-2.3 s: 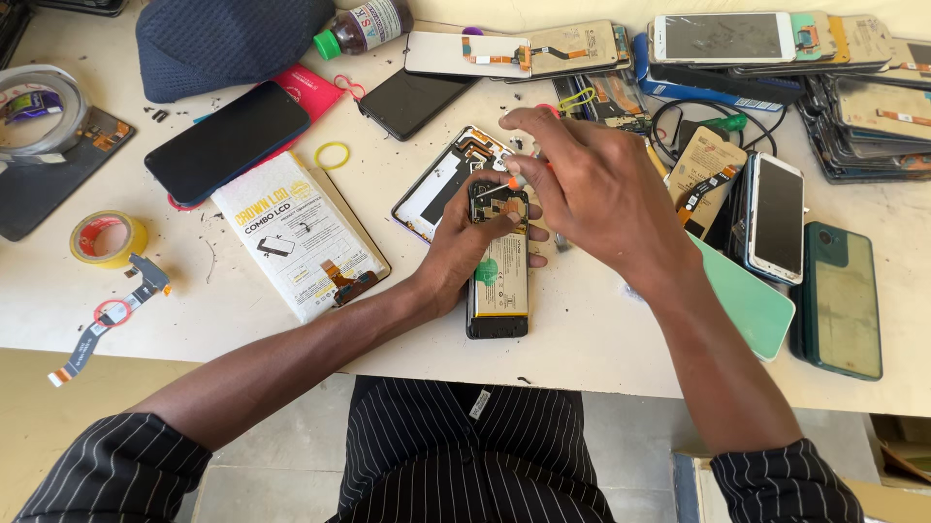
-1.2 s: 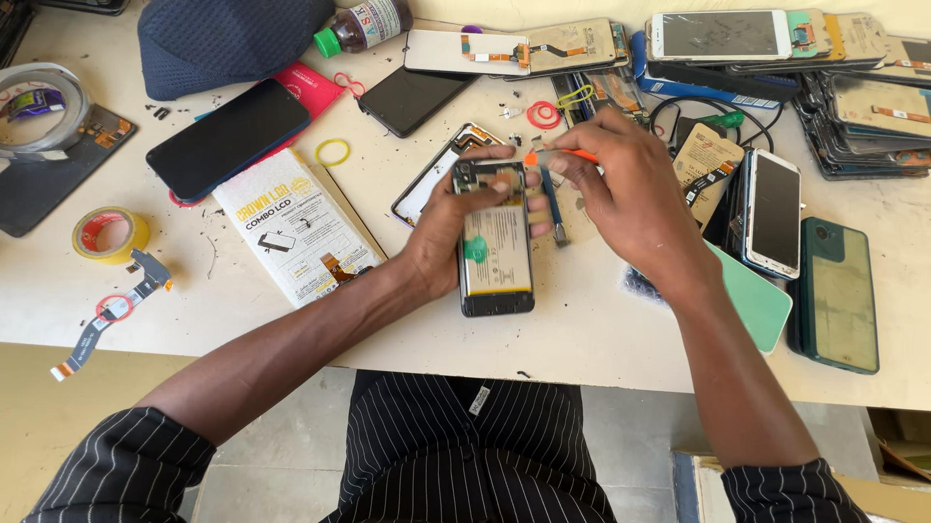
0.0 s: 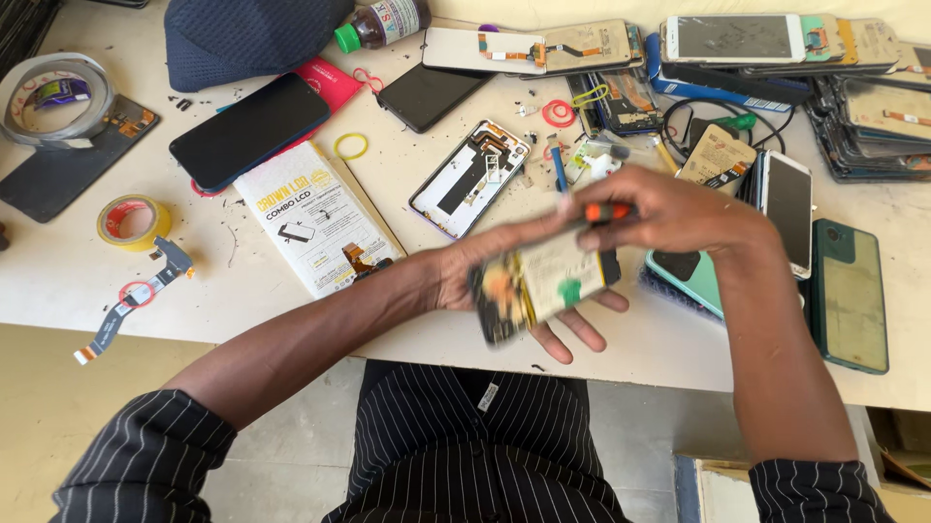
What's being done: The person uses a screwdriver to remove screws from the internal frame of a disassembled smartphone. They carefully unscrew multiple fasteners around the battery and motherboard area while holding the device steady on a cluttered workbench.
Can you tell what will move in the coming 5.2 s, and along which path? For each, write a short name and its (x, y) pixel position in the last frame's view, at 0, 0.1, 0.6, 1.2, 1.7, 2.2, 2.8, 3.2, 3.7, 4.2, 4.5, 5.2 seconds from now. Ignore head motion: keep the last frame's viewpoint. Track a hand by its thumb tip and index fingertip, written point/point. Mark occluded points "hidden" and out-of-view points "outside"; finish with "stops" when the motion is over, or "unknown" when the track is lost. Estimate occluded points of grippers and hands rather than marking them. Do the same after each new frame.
opened smartphone with exposed battery: (544, 282) (541, 289) (536, 282) (522, 293) (525, 285) (522, 269) (516, 262) stops
orange-handled screwdriver: (599, 212) (596, 213) (561, 124) (477, 161) (484, 150) (586, 156) (578, 186) (575, 186) (577, 187) (584, 173) (575, 189) (576, 201)
left hand: (549, 204)/(610, 252) (561, 218)/(614, 267) (566, 250)/(595, 239) (565, 249)/(589, 245) (565, 240)/(589, 227) (547, 186)/(576, 199) (521, 168)/(565, 185) (525, 174)/(558, 167) (526, 175)/(559, 160) (516, 172)/(556, 173) (517, 176)/(551, 179) (518, 175)/(552, 182)
right hand: (583, 247)/(570, 222) (579, 245)/(558, 233) (518, 132)/(504, 132) (464, 181)/(453, 160) (471, 183)/(479, 169) (566, 176)/(576, 165) (544, 197)/(548, 184) (541, 196)/(543, 181) (544, 201)/(541, 182) (550, 190)/(546, 171) (538, 197)/(541, 179) (551, 212)/(543, 190)

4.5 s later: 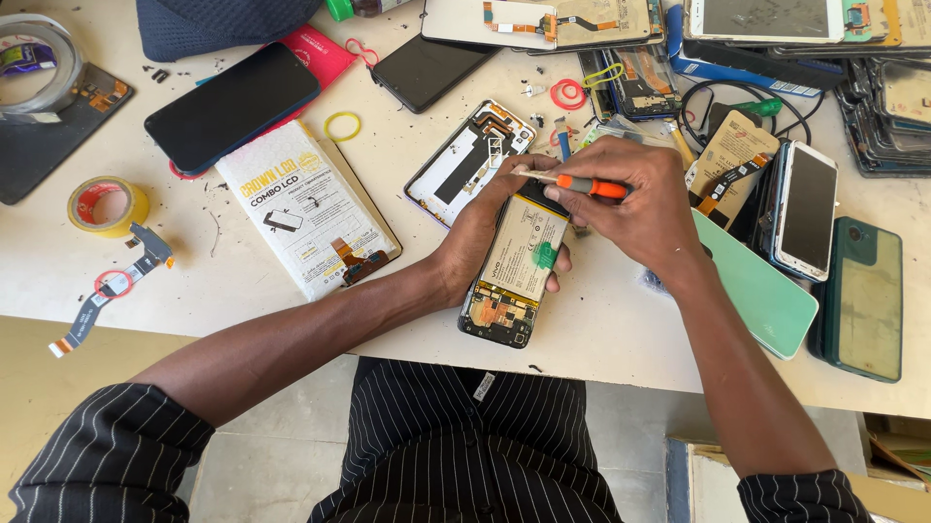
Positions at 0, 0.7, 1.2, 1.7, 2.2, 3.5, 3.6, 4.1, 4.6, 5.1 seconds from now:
orange-handled screwdriver: (585, 185) (585, 197) (593, 161) (620, 159) (609, 167) (606, 159) (607, 161) (608, 165) (603, 160) (608, 157)
left hand: (521, 169)/(557, 171) (521, 168)/(558, 174) (518, 161)/(545, 188) stops
right hand: (544, 192)/(547, 173) (557, 207)/(549, 184) (586, 170)/(580, 132) (615, 162)/(607, 153) (594, 159)/(585, 153) (589, 166)/(594, 117) (586, 156)/(586, 123) (581, 156)/(586, 99) (569, 167)/(576, 84) (573, 162)/(589, 82)

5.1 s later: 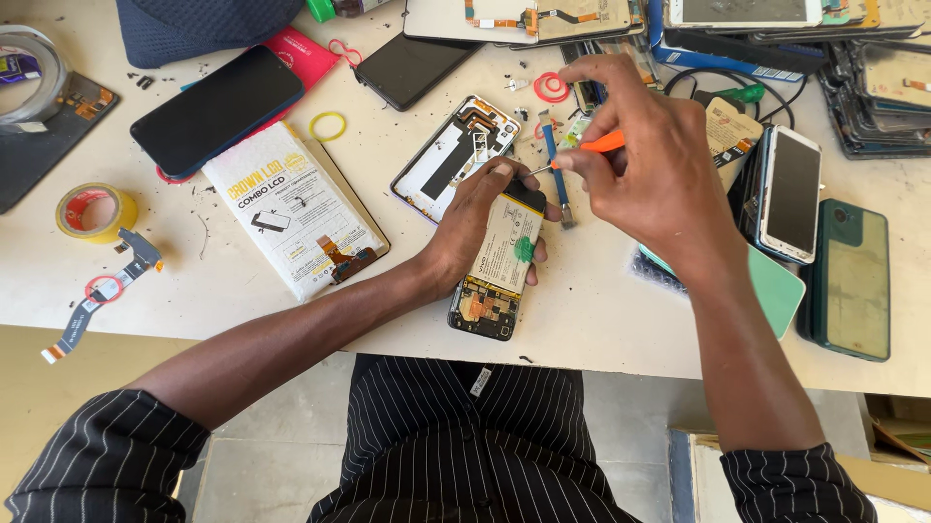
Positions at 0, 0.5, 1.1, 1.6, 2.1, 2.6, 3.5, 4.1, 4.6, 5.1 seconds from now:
opened smartphone with exposed battery: (498, 257) (497, 255) (501, 254) (505, 240) (524, 224) (528, 190) (539, 168) stops
orange-handled screwdriver: (591, 148) (586, 154) (604, 142) (601, 152) (606, 151) (596, 164) (578, 178) stops
left hand: (507, 160)/(528, 188) (501, 156)/(532, 186) (484, 143)/(541, 187) (487, 156)/(555, 181) (513, 181)/(543, 172) (504, 160)/(550, 144) (493, 174)/(530, 115) (493, 179)/(528, 115) (495, 182)/(526, 115) (496, 191)/(529, 116)
right hand: (556, 155)/(568, 76) (575, 177)/(558, 126) (594, 144)/(586, 121) (600, 129)/(585, 131) (605, 125)/(589, 131) (597, 143)/(583, 147) (571, 159)/(561, 156) stops

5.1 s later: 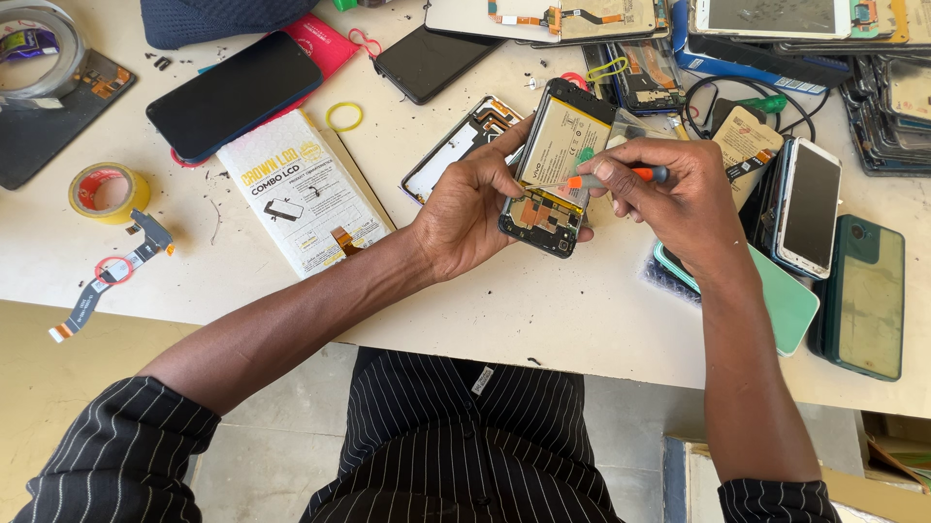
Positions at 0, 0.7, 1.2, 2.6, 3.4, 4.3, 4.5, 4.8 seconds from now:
opened smartphone with exposed battery: (557, 169) (562, 157) (538, 146) (526, 146) (531, 151) stops
orange-handled screwdriver: (595, 180) (617, 165) (597, 171) (579, 184) stops
left hand: (514, 190)/(550, 114) (509, 205)/(558, 90) (545, 215)/(521, 81) (525, 230)/(507, 86) (526, 229)/(509, 89) (527, 232)/(506, 96) stops
right hand: (588, 163)/(582, 159) (614, 153)/(608, 147) (590, 179)/(592, 164) (572, 192)/(570, 176) (567, 193)/(563, 160) (566, 193)/(570, 126) (566, 180)/(572, 133) (560, 184)/(572, 123)

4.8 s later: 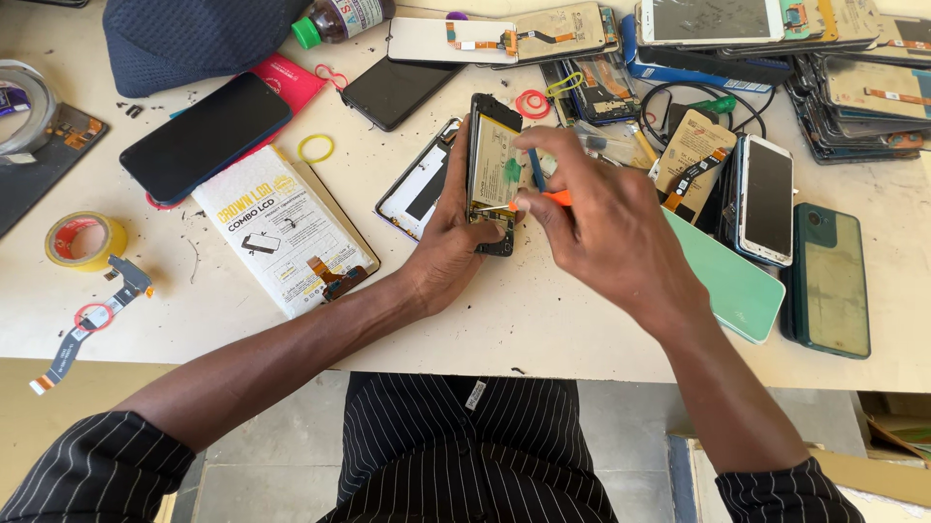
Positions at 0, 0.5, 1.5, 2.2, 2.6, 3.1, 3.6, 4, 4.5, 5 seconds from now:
opened smartphone with exposed battery: (495, 174) (501, 177) (542, 195) (491, 233) (489, 236) (488, 241) (489, 242) (491, 242) (483, 248) (478, 253)
orange-handled screwdriver: (540, 202) (542, 199) (611, 117) (587, 110) (602, 127) (588, 156) (581, 163) (577, 165) (569, 175) (568, 178)
left hand: (496, 248)/(470, 121) (496, 251)/(475, 122) (522, 235)/(527, 178) (510, 185)/(506, 162) (509, 194)/(489, 169) (516, 213)/(484, 175) (516, 212)/(485, 176) (515, 214)/(485, 176) (508, 198)/(485, 175) (506, 204)/(484, 174)
right hand: (521, 198)/(524, 141) (520, 191)/(531, 136) (587, 126)/(602, 89) (588, 129)/(570, 122) (595, 130)/(569, 138) (547, 176)/(553, 165) (540, 185)/(546, 171) (538, 187)/(544, 172) (527, 194)/(536, 183) (525, 199)/(534, 187)

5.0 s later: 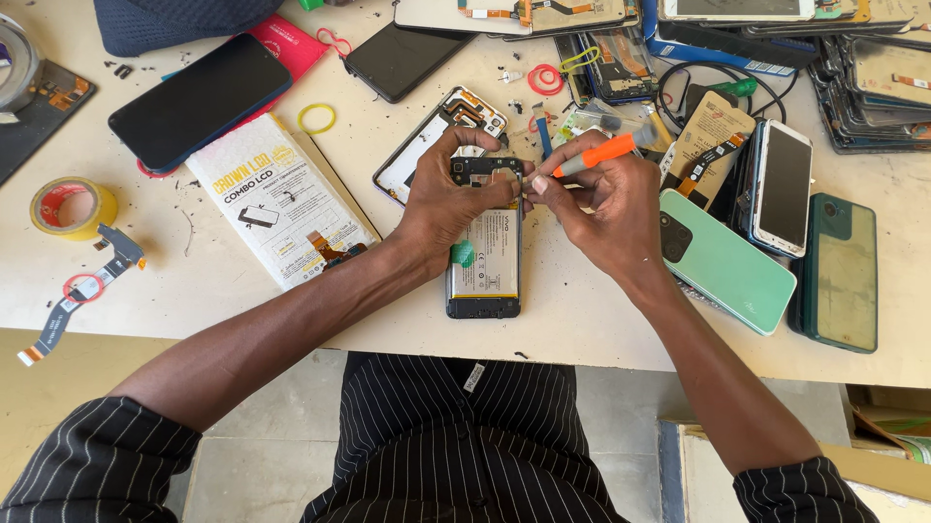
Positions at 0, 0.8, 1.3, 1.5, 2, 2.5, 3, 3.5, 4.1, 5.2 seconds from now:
left hand: (516, 186)/(494, 151) (519, 199)/(505, 152) (529, 204)/(506, 153) (531, 202)/(508, 153) (529, 198)/(501, 153) (517, 201)/(497, 150) (509, 197)/(497, 151) (520, 199)/(497, 146) (493, 176)/(497, 141) (513, 194)/(494, 147)

